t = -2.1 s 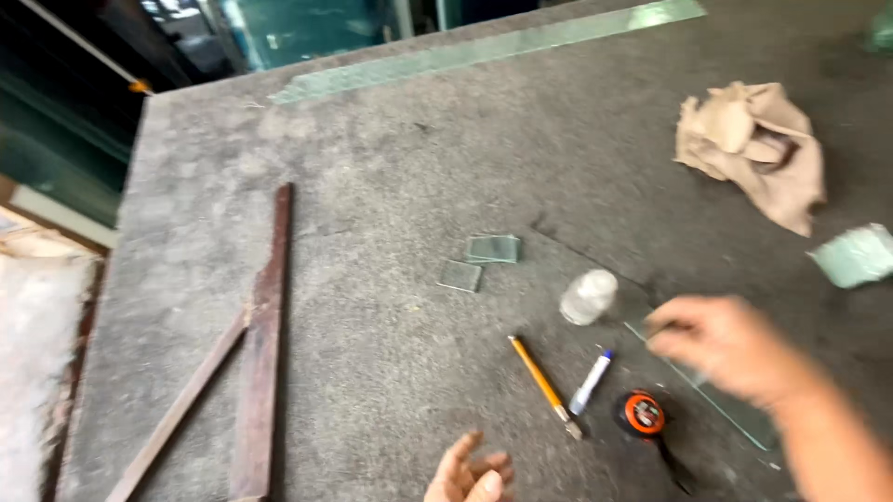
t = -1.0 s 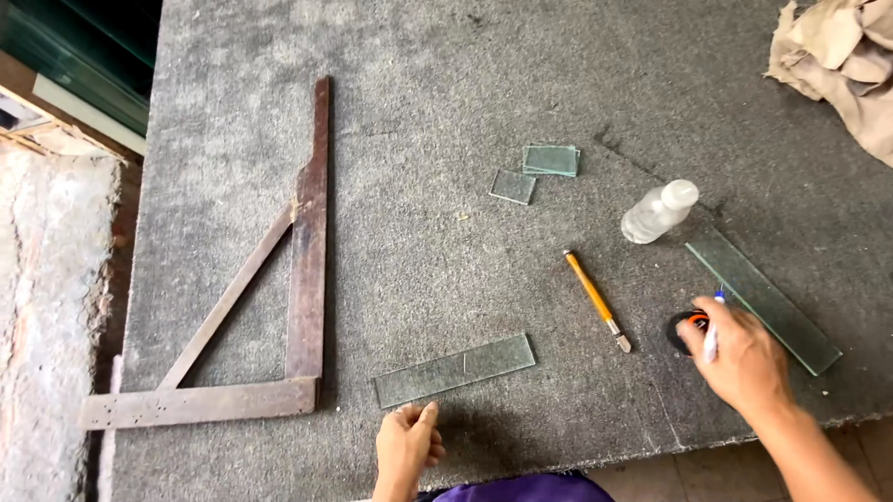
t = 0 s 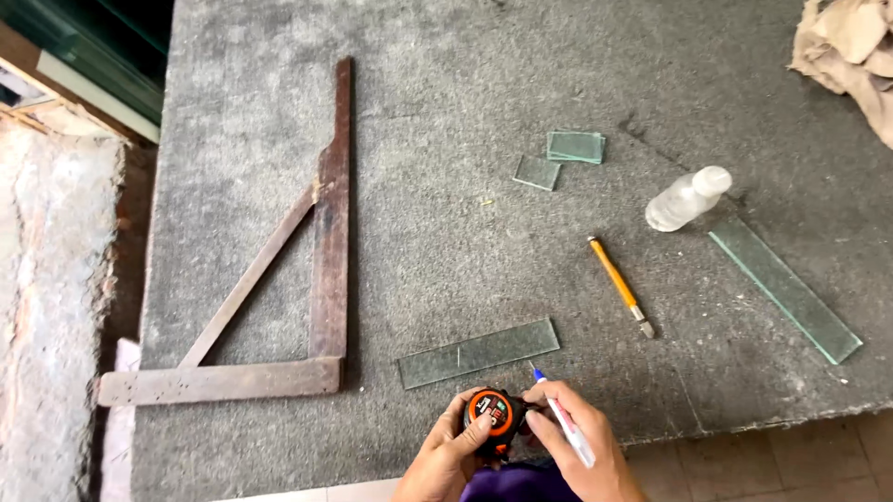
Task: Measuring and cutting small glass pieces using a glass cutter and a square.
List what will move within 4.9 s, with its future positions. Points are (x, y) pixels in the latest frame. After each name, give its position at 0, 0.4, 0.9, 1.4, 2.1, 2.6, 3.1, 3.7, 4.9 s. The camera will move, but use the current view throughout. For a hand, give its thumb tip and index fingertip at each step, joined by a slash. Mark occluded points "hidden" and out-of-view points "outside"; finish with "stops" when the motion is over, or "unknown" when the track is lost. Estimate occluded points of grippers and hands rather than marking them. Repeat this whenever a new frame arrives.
orange and black tape measure: (490, 417) (481, 441) (488, 438) (427, 368) (428, 367) (432, 365) (431, 364) (436, 364) (694, 299)
white marker with blue tip: (564, 417) (549, 415) (572, 404) (600, 346) (571, 381) (559, 379) (557, 375) (644, 411) (682, 273)
left hand: (488, 418)/(491, 396) (499, 465)/(476, 418) (515, 438)/(489, 406) (444, 363)/(431, 360) (450, 363)/(431, 358) (448, 366)/(432, 362) (448, 366)/(433, 362) (460, 354)/(445, 366) (304, 428)/(294, 379)
right hand: (531, 416)/(526, 404) (510, 419)/(512, 416) (524, 419)/(532, 401) (573, 336)/(574, 330) (537, 368)/(534, 361) (530, 362)/(528, 356) (529, 359)/(527, 357) (613, 374)/(597, 363) (668, 297)/(691, 266)

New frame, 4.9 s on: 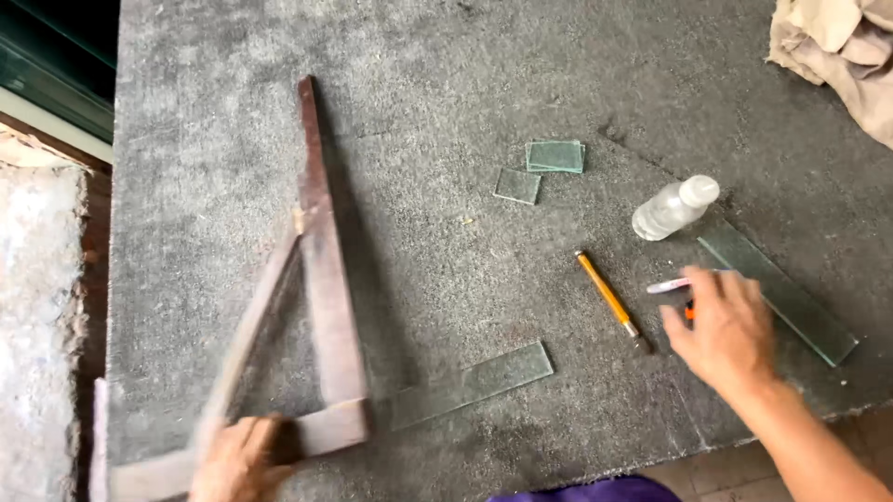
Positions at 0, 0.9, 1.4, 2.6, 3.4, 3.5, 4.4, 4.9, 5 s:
orange and black tape measure: (692, 311) (714, 312) stops
yellow-handled glass cutter: (611, 300) (541, 406) (539, 400) (539, 396) (538, 391) (537, 392) (590, 373) (551, 390) (549, 399)
braced wooden square: (325, 272) (449, 262) (445, 261) (439, 260) (439, 260) (438, 258) (434, 261) stops
left hand: (297, 471)/(283, 420) (448, 464)/(437, 416) (445, 461)/(431, 417) (476, 445)/(444, 410) (472, 443)/(446, 410) (471, 444)/(445, 411) (478, 448)/(463, 382) stops
right hand: (666, 311)/(687, 278) (518, 422)/(530, 434) (509, 415)/(515, 428) (509, 414)/(517, 428) (510, 413)/(521, 430) (509, 412)/(521, 432) (573, 368)/(558, 362) (520, 390)/(516, 378) (519, 383)/(514, 374)

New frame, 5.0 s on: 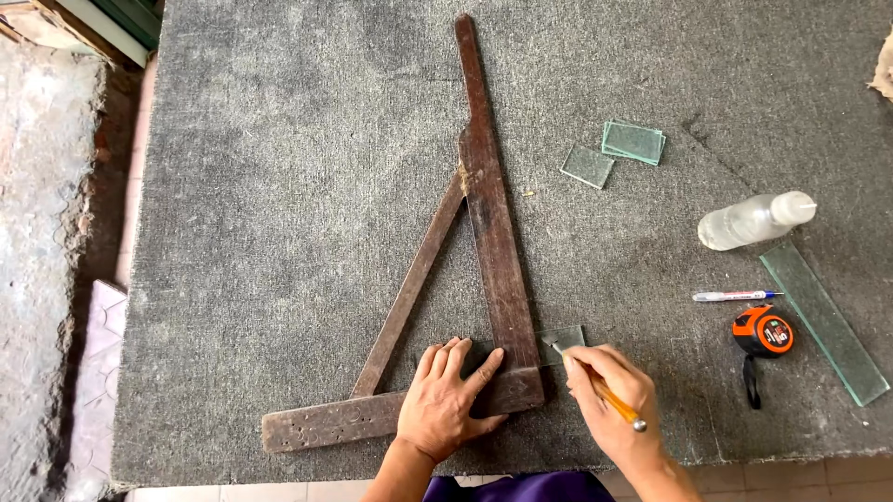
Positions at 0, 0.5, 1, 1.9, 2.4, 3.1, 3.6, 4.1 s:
clear glass strip: (555, 344) (555, 344) (555, 344) (531, 371) (518, 466) (519, 458) (478, 446) (471, 398)
yellow-handled glass cutter: (600, 386) (572, 388) (590, 424) (687, 286) stops
braced wooden square: (494, 227) (493, 226) (494, 237) (323, 186) stops
left hand: (504, 418)/(501, 351) (504, 419)/(500, 350) (501, 419)/(500, 353) (468, 388)/(443, 348) (545, 362)/(537, 314) (553, 385)/(554, 325) (460, 401)/(453, 401) (430, 401)/(430, 367)
right hand: (569, 365)/(564, 356) (551, 367)/(561, 378) (568, 406)/(577, 418) (553, 382)/(574, 370) (513, 485)/outside (576, 487)/(530, 478) (534, 460)/(543, 468) (530, 415)/(536, 409)

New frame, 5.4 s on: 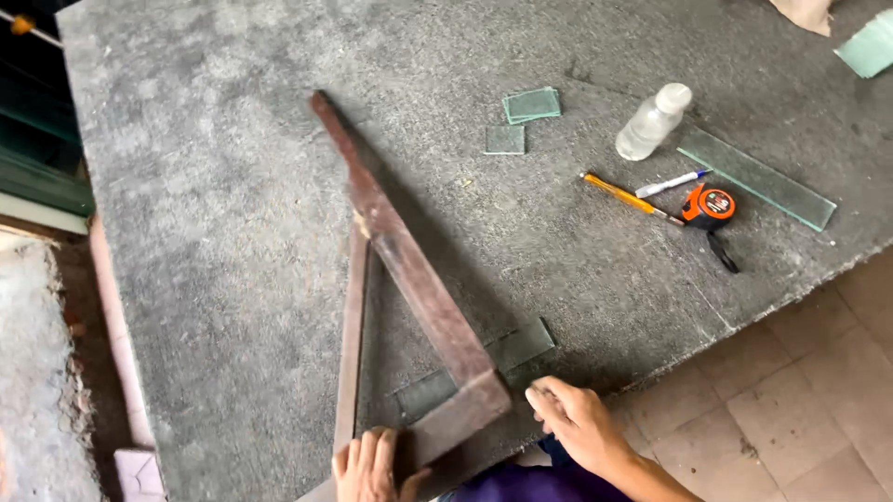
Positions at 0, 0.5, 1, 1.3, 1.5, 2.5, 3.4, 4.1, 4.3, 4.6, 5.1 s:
yellow-handled glass cutter: (631, 198) (631, 198) (631, 198) (631, 198) (631, 198) (617, 342) (554, 372) (547, 396) (579, 406) (630, 252) (628, 223)
braced wooden square: (405, 258) (447, 247) (447, 245) (445, 244) (442, 246) (444, 244) (442, 246) (439, 250) (440, 250) (411, 256) (310, 226)
left hand: (434, 473)/(395, 431) (450, 453)/(414, 411) (483, 430)/(452, 397) (478, 433)/(449, 399) (476, 438)/(451, 393) (486, 432)/(463, 381) (483, 431)/(471, 368) (485, 428)/(471, 369) (485, 429)/(466, 372) (415, 432)/(399, 393) (443, 383)/(412, 350)
right hand: (531, 397)/(529, 400) (523, 406)/(527, 404) (524, 397)/(526, 400) (526, 397)/(527, 399) (588, 298)/(583, 309) (598, 336)/(583, 327) (525, 362)/(526, 357) (523, 375)/(544, 389) (551, 392)/(566, 401) (621, 262)/(621, 253) (529, 379)/(523, 331)

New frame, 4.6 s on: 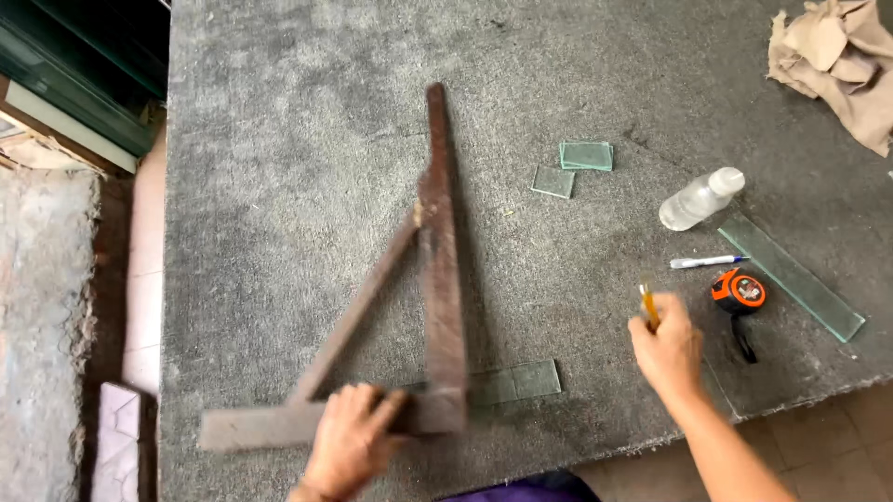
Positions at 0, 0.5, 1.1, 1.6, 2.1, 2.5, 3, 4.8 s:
clear glass strip: (488, 386) (482, 391) (509, 398) (512, 451) (505, 438) (509, 442) (532, 421) hidden
yellow-handled glass cutter: (652, 312) (665, 290) stops
braced wooden square: (441, 265) (352, 214) stops
small glass rectangle: hidden hidden hidden hidden hidden hidden (592, 463) (578, 171)
left hand: (406, 433)/(400, 391) (444, 392)/(422, 354) (495, 396)/(482, 353) (529, 387)/(527, 338) (545, 364)/(540, 317) (545, 368)/(541, 320) (528, 461)/(529, 390) unknown
right hand: (640, 319)/(642, 311) (525, 410)/(530, 362) (523, 426)/(550, 389) outside/(565, 489) (591, 487)/(546, 471) (524, 500)/outside (635, 467)/(595, 485) (569, 194)/(572, 161)

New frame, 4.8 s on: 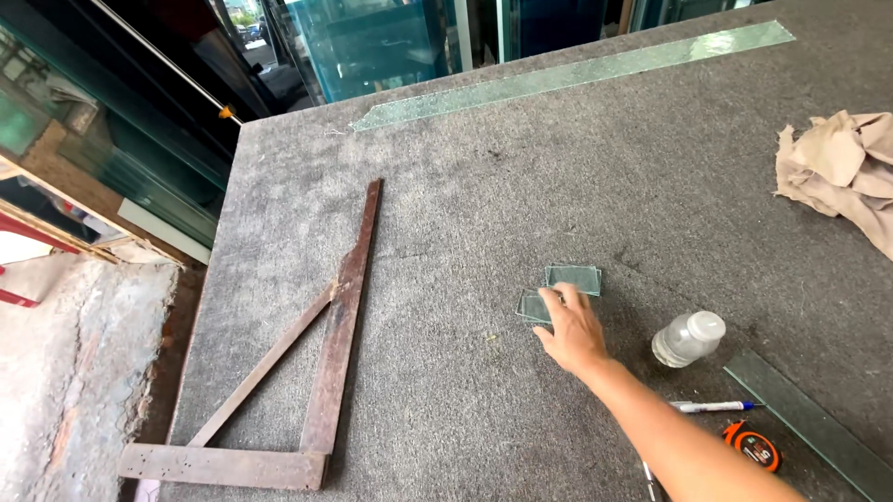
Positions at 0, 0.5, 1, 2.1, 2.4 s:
orange and black tape measure: (752, 448) (752, 448) hidden outside outside
white marker with blue tip: (713, 406) (713, 406) (683, 407) outside outside
small glass rectangle: (550, 303) (530, 310) (535, 318) stops
right hand: (539, 327)/(541, 294) (520, 326)/(541, 309) (699, 414)/(696, 399) outside/(734, 482) outside

